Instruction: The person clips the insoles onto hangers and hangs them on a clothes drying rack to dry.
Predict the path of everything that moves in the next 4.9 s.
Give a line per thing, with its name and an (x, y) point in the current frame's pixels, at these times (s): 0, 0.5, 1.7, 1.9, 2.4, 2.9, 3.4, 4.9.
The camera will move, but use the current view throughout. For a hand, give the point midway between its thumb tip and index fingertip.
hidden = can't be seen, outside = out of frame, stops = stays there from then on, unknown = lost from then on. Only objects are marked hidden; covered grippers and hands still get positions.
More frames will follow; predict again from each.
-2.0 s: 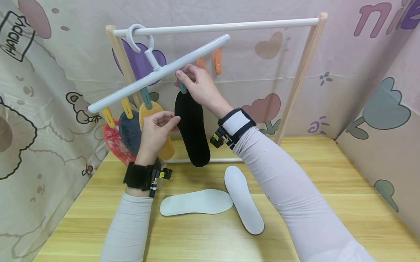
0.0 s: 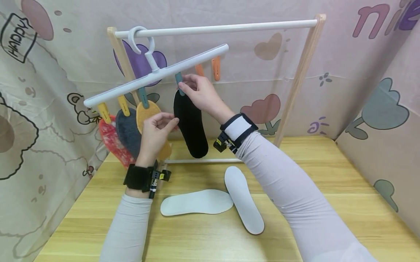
black insole: (191, 123) (191, 122) (188, 115) stops
left hand: (178, 118) (179, 119) (180, 122) (181, 123) (188, 125) (197, 132) (207, 139) (229, 168)
right hand: (182, 78) (184, 83) (200, 99) (203, 101) (209, 107) (216, 118) (225, 129) (246, 161)

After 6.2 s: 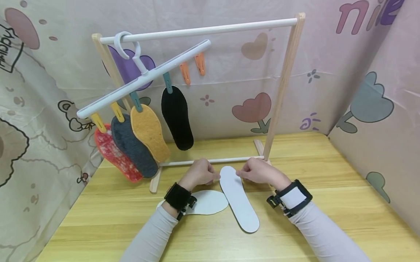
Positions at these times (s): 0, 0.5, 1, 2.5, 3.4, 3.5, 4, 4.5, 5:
white insole: (239, 199) (239, 199) (239, 198) (236, 193) (234, 185) (234, 184) (232, 180) (231, 177) (229, 172)
left hand: (220, 181) (222, 185) (224, 186) (224, 180) (222, 170) (222, 169) (220, 166) (218, 163) (217, 158)
right hand: (246, 180) (245, 182) (244, 182) (241, 175) (241, 167) (241, 166) (240, 162) (240, 159) (239, 156)

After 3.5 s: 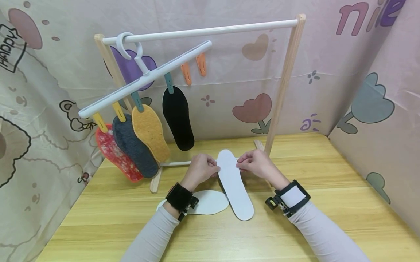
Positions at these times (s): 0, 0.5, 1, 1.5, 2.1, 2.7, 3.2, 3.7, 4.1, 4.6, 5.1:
white insole: (234, 184) (233, 180) (232, 177) (230, 172) (225, 165) (222, 158) (219, 155) (217, 151) (215, 148) (213, 145) (210, 142)
left hand: (222, 170) (220, 166) (219, 163) (218, 158) (213, 152) (210, 147) (208, 144) (205, 140) (204, 137) (202, 133) (200, 130)
right hand: (241, 166) (241, 162) (241, 160) (239, 156) (234, 150) (232, 145) (229, 142) (227, 138) (225, 135) (224, 131) (222, 127)

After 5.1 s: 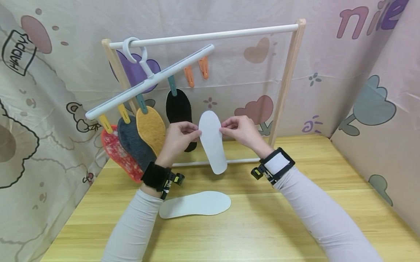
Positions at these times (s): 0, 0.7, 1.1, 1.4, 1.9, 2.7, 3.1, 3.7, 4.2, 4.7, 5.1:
white insole: (213, 143) (210, 138) (208, 135) (207, 133) (206, 131) (204, 129) (203, 128) (202, 128) (201, 126) stops
left hand: (202, 131) (199, 127) (197, 124) (195, 121) (194, 119) (192, 117) (191, 117) (190, 116) (189, 114) (189, 113) (188, 111)
right hand: (224, 129) (221, 124) (218, 116) (214, 110) (206, 95) (195, 77) (191, 73) (190, 69) (192, 68) (191, 70) (190, 72)

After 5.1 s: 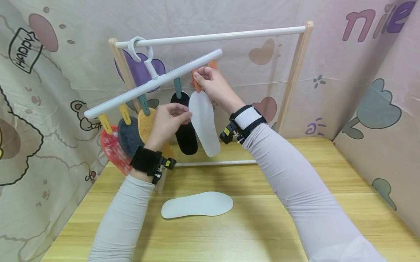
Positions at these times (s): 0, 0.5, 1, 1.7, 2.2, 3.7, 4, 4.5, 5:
white insole: (204, 124) (204, 123) (203, 122) (202, 122) (202, 122) (199, 114) stops
left hand: (192, 111) (192, 110) (191, 109) (190, 108) (190, 109) (190, 117) (191, 120) (195, 129) (200, 141)
right hand: (195, 73) (195, 75) (195, 76) (196, 77) (197, 79) (213, 100) (215, 106) (219, 119) (222, 146)

